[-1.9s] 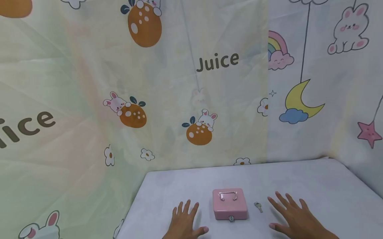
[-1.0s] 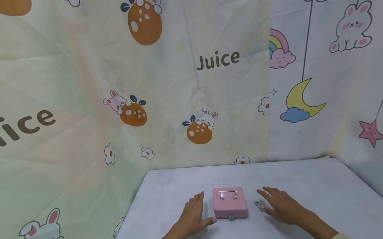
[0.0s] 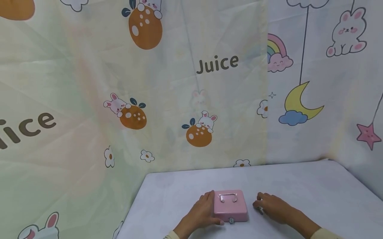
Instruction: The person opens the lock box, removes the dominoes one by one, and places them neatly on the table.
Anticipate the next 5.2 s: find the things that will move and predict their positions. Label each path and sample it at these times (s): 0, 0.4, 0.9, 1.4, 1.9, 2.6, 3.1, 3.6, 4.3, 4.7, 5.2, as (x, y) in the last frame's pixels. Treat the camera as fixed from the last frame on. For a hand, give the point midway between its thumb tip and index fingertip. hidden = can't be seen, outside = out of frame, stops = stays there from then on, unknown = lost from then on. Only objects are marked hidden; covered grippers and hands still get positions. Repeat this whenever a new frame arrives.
small silver keys: (259, 209) (260, 211) (260, 212) (261, 212) (261, 213) (259, 222) (249, 224) (239, 223) (234, 224) stops
right hand: (260, 212) (263, 214) (264, 213) (265, 215) (267, 219) (263, 231) (253, 235) (242, 231) (241, 234) stops

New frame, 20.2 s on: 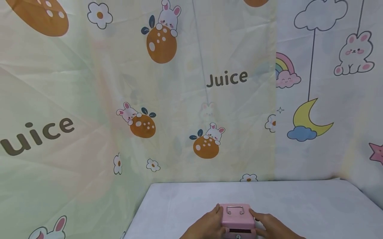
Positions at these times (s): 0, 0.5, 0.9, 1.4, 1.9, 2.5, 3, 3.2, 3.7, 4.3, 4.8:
pink metal lock box: (238, 221) (238, 221) (238, 221) (238, 221) (237, 220) (237, 219) (236, 217) (236, 216) stops
left hand: (227, 220) (229, 219) (229, 217) (228, 215) (228, 210) (227, 207) (226, 202) (226, 200) (226, 195) stops
right hand: (249, 222) (251, 221) (251, 218) (250, 215) (250, 210) (249, 207) (248, 203) (247, 202) (246, 198) (246, 195) (246, 195)

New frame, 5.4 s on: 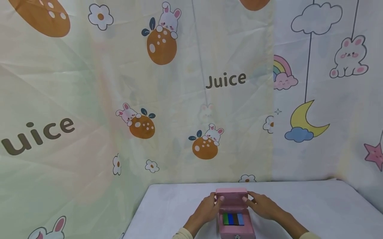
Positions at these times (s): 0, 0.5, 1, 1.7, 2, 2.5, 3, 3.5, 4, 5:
left hand: (222, 197) (221, 209) (227, 218) (230, 224) stops
right hand: (246, 197) (252, 210) (245, 215) (233, 222) (230, 222) (228, 222) (226, 223) (223, 224) stops

